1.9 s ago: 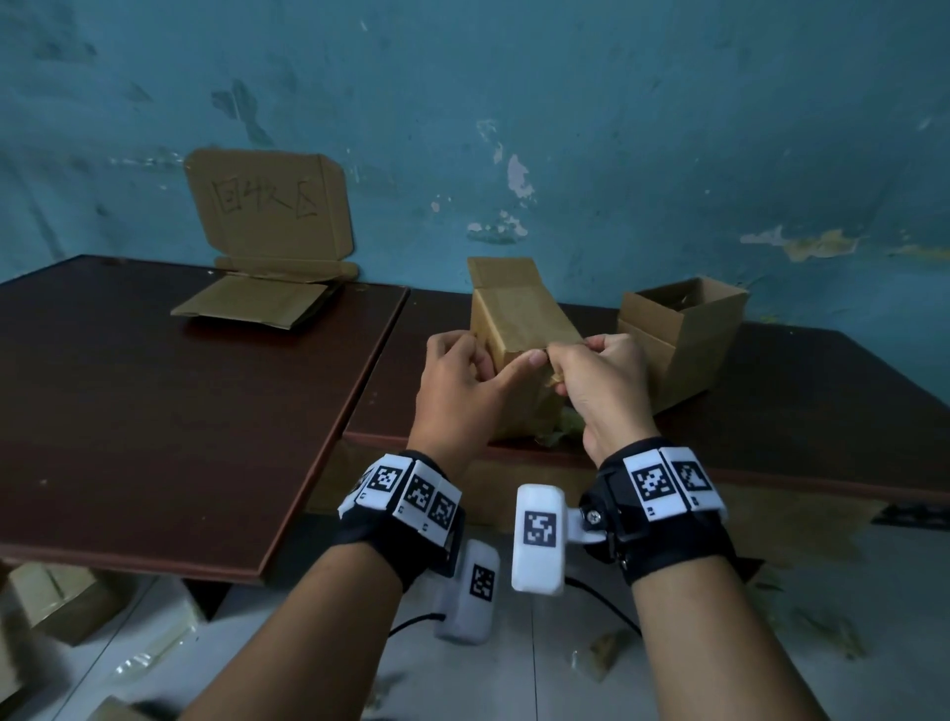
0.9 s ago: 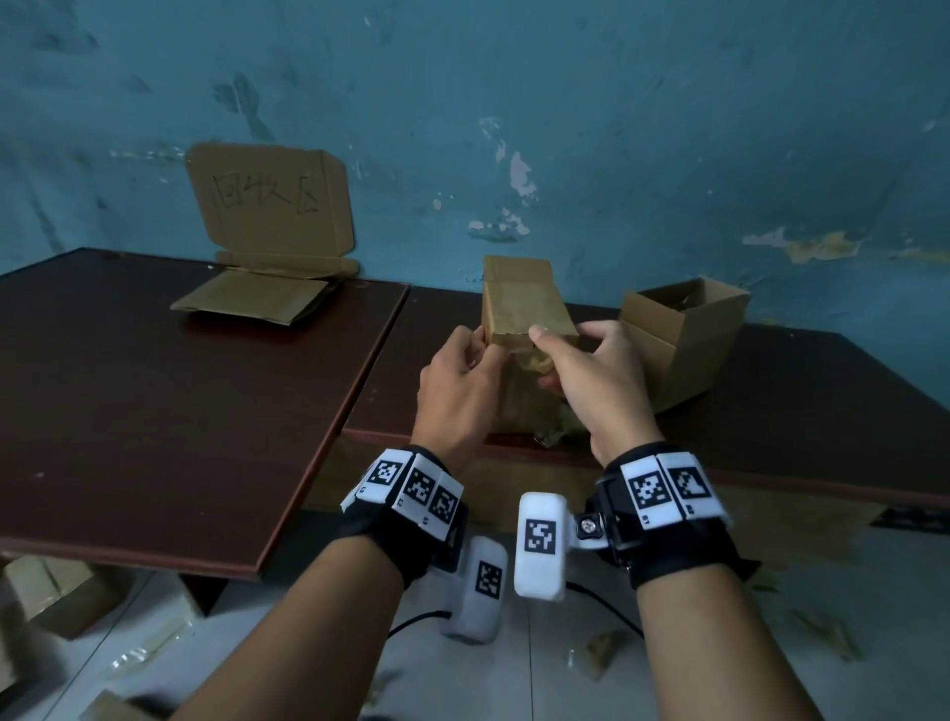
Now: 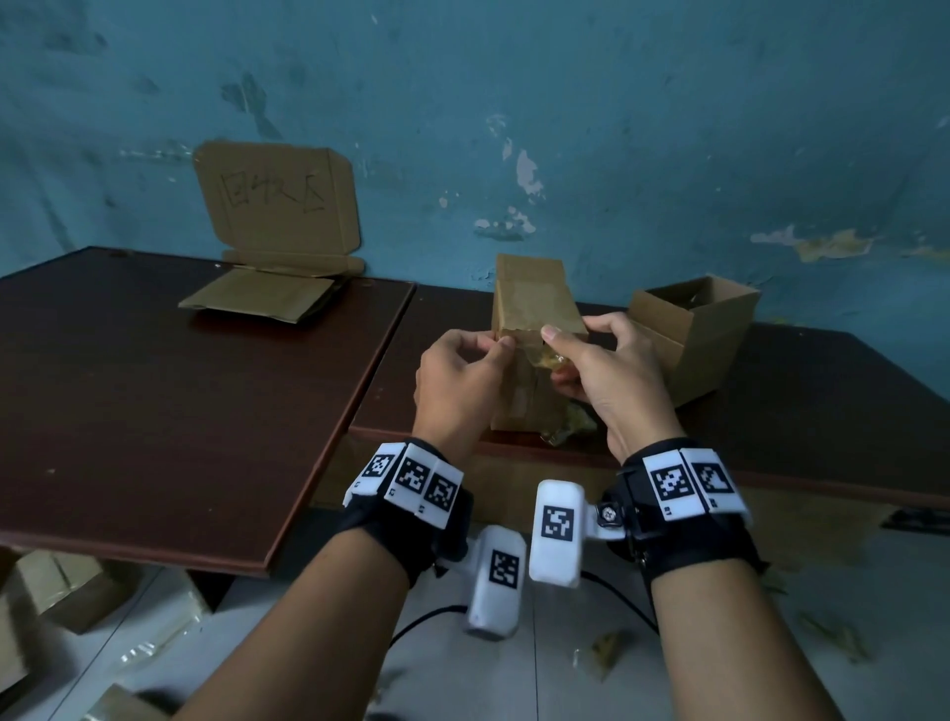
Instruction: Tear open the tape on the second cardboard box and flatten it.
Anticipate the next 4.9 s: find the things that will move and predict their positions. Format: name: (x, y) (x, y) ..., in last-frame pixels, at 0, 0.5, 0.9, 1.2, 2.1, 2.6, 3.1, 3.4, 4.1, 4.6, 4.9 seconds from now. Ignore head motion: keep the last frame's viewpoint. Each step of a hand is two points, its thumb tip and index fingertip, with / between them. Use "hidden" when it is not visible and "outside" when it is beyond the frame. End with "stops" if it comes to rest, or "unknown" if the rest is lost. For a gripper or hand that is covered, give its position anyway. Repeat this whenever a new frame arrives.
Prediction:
left hand: (515, 330)/(508, 351) (505, 328)/(499, 345) (496, 319)/(494, 345) (488, 335)/(488, 342) (491, 348)/(501, 348) (494, 339)/(500, 346) (497, 341)/(495, 358) (504, 339)/(505, 361) (518, 345)/(492, 348) (500, 341)/(492, 347) (520, 350)/(494, 360)
right hand: (550, 322)/(574, 314) (545, 326)/(569, 317) (536, 326)/(563, 317) (537, 327)/(564, 317) (544, 339)/(569, 326) (545, 341)/(568, 328) (540, 346)/(565, 329) (543, 347)/(567, 328) (540, 335)/(569, 325) (533, 334)/(566, 326) (542, 334)/(571, 323)

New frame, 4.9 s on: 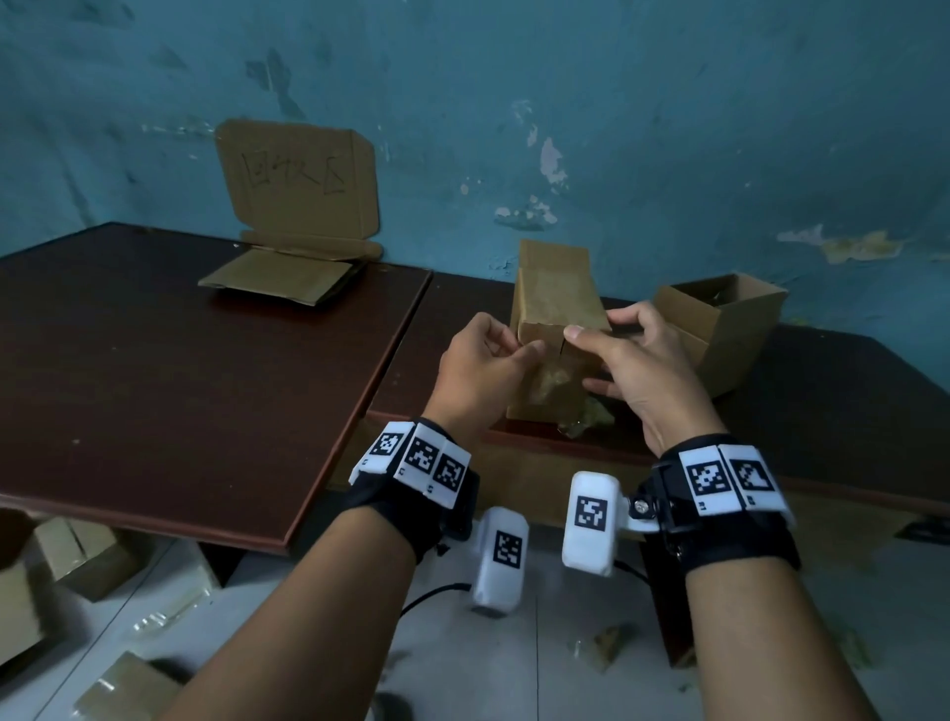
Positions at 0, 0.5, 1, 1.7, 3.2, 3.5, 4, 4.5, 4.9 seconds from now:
left hand: (543, 340)/(516, 350) (527, 342)/(515, 345) (531, 336)/(518, 343) (522, 328)/(518, 351) (512, 319)/(517, 339) (505, 341)/(513, 352) (532, 358)/(539, 337) (542, 332)/(537, 341) (535, 342)/(548, 355)
right hand: (566, 325)/(596, 315) (569, 322)/(597, 317) (569, 322)/(596, 315) (571, 321)/(594, 314) (572, 327)/(594, 317) (572, 319)/(597, 313) (569, 344)/(607, 304) (576, 338)/(587, 325) (568, 340)/(573, 348)

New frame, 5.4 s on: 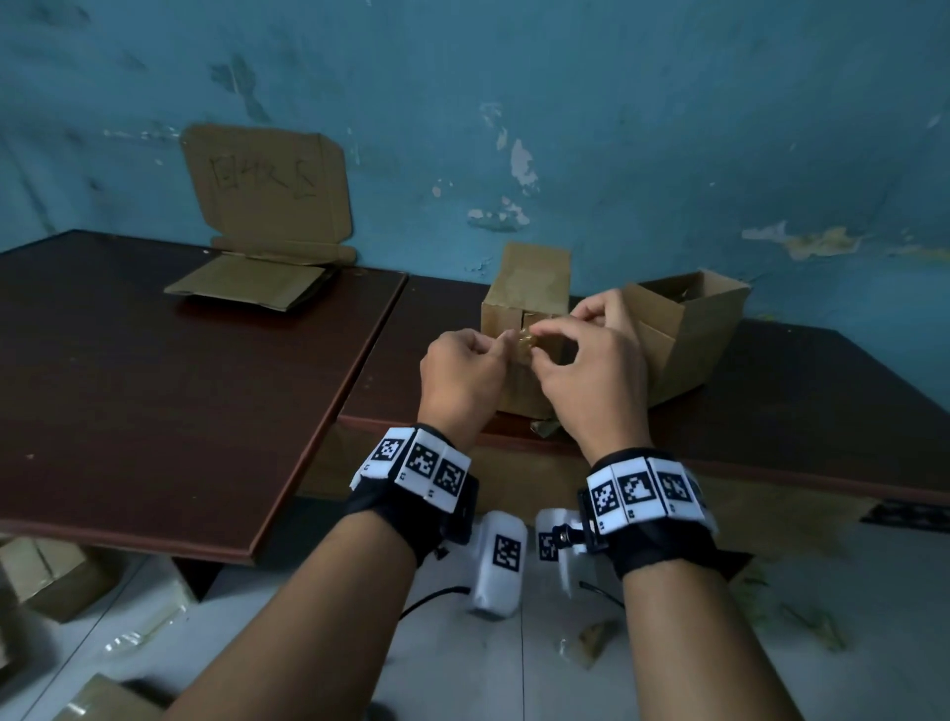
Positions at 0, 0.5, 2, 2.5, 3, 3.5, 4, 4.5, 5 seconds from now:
narrow taped cardboard box: (525, 324) (530, 321) (529, 316) (516, 297) (499, 285) (505, 315) (481, 317) (490, 314) (474, 309)
crumpled wad of clear tape: (545, 427) (545, 427) (545, 427) (545, 398) (551, 391) (541, 406) (541, 406) (539, 404) (547, 415)
left hand: (510, 327)/(506, 362) (505, 327)/(517, 333) (519, 338)/(531, 301) (495, 296)/(503, 268) (502, 272)/(505, 247) (507, 304)/(501, 293) (480, 293)/(464, 304) (481, 299)/(471, 304) (456, 280)/(443, 286)
right hand: (530, 346)/(533, 333) (534, 344)/(537, 332) (547, 309)/(545, 310) (546, 266)/(541, 268) (536, 254)/(533, 253) (524, 290)/(521, 310) (505, 345)/(527, 298) (537, 391)/(530, 373) (553, 400)/(558, 371)

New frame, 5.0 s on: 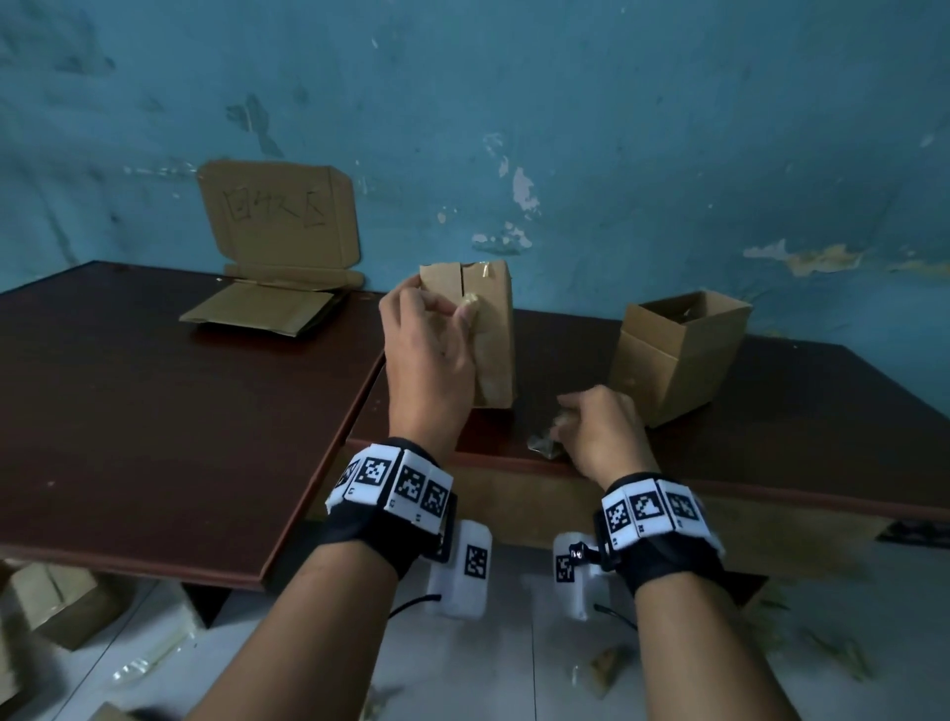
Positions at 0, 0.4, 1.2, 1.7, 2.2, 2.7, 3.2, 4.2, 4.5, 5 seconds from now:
narrow taped cardboard box: (478, 334) (492, 337) (496, 348) (493, 347) (496, 346) (498, 347) (503, 348) (495, 362) stops
left hand: (460, 307)/(448, 312) (481, 313)/(468, 320) (492, 302)/(483, 312) (495, 318)/(493, 321) (494, 310)/(482, 336) (489, 325)/(493, 324) (498, 333)/(484, 328) (482, 316)/(479, 325) (496, 339)/(495, 324) (490, 323)/(481, 345)
right hand: (558, 421)/(562, 393) (572, 378)/(568, 367) (502, 331)/(504, 309) (507, 333)/(510, 312) (506, 337)/(502, 312) (510, 336)/(516, 328) (527, 315)/(528, 324) (504, 333)/(503, 318) (509, 324)/(510, 335) (502, 339)/(499, 315)

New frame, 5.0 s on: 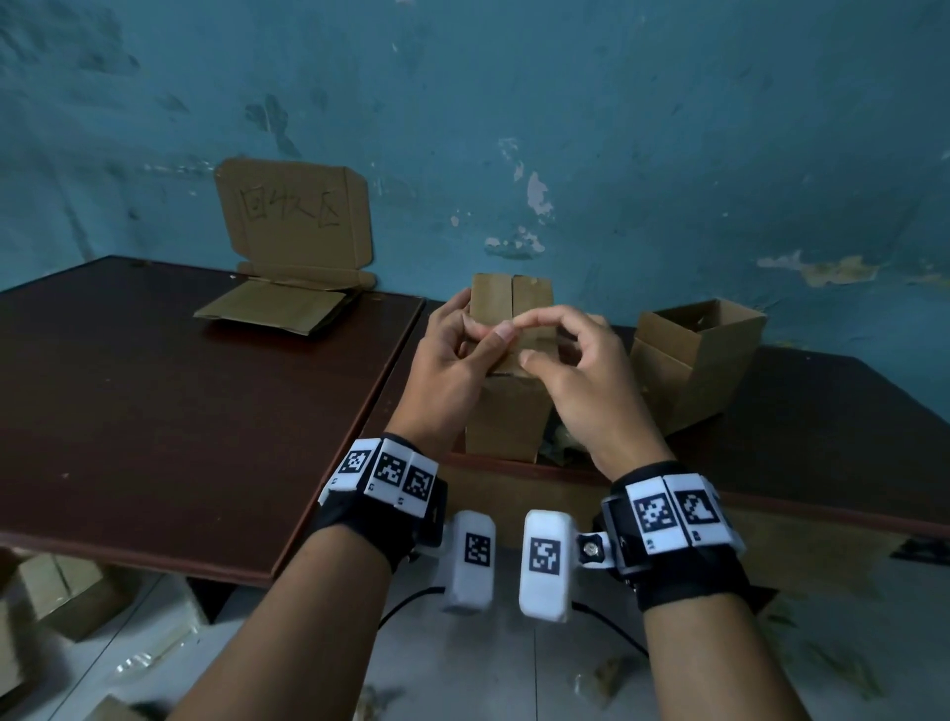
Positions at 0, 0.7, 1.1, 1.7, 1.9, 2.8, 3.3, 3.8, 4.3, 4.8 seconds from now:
narrow taped cardboard box: (509, 367) (515, 352) (522, 346) (524, 369) (517, 376) (522, 371) (498, 379) (506, 386) stops
left hand: (507, 326)/(496, 348) (493, 333)/(495, 315) (496, 377)/(501, 303) (500, 341)/(506, 297) (485, 344)/(506, 295) (535, 364)/(541, 326) (485, 326)/(486, 304) (493, 327)/(497, 308) (491, 324)/(493, 306) (487, 317)/(488, 301)
right hand: (518, 343)/(517, 318) (537, 333)/(538, 310) (541, 355)/(533, 299) (550, 343)/(548, 303) (550, 337)/(549, 304) (561, 332)/(556, 368) (530, 361)/(536, 333) (540, 353)/(542, 329) (538, 328)/(546, 324) (534, 327)/(527, 323)

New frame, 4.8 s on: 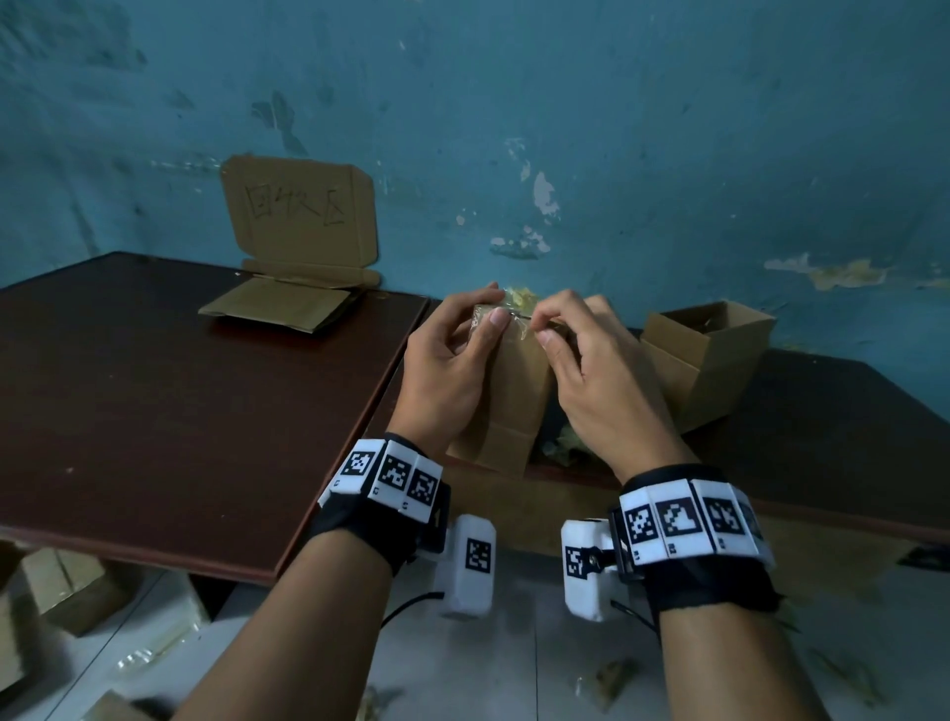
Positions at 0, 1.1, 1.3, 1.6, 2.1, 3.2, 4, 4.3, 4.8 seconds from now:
narrow taped cardboard box: (509, 387) (523, 387) stops
left hand: (494, 317)/(495, 300) (525, 339)/(517, 296) (529, 335)/(521, 297) (514, 328)/(507, 299) (525, 333)/(517, 300) (514, 322)/(512, 320) (526, 340)/(513, 328) (529, 343)/(508, 335) (519, 339)/(495, 347)
right hand: (542, 327)/(535, 323) (568, 316)/(582, 320) (575, 312)/(588, 317) (550, 323)/(569, 308) (560, 316)/(569, 325) (560, 314)/(574, 328) (538, 328)/(541, 325) (541, 326)/(550, 335) (525, 327)/(538, 336)

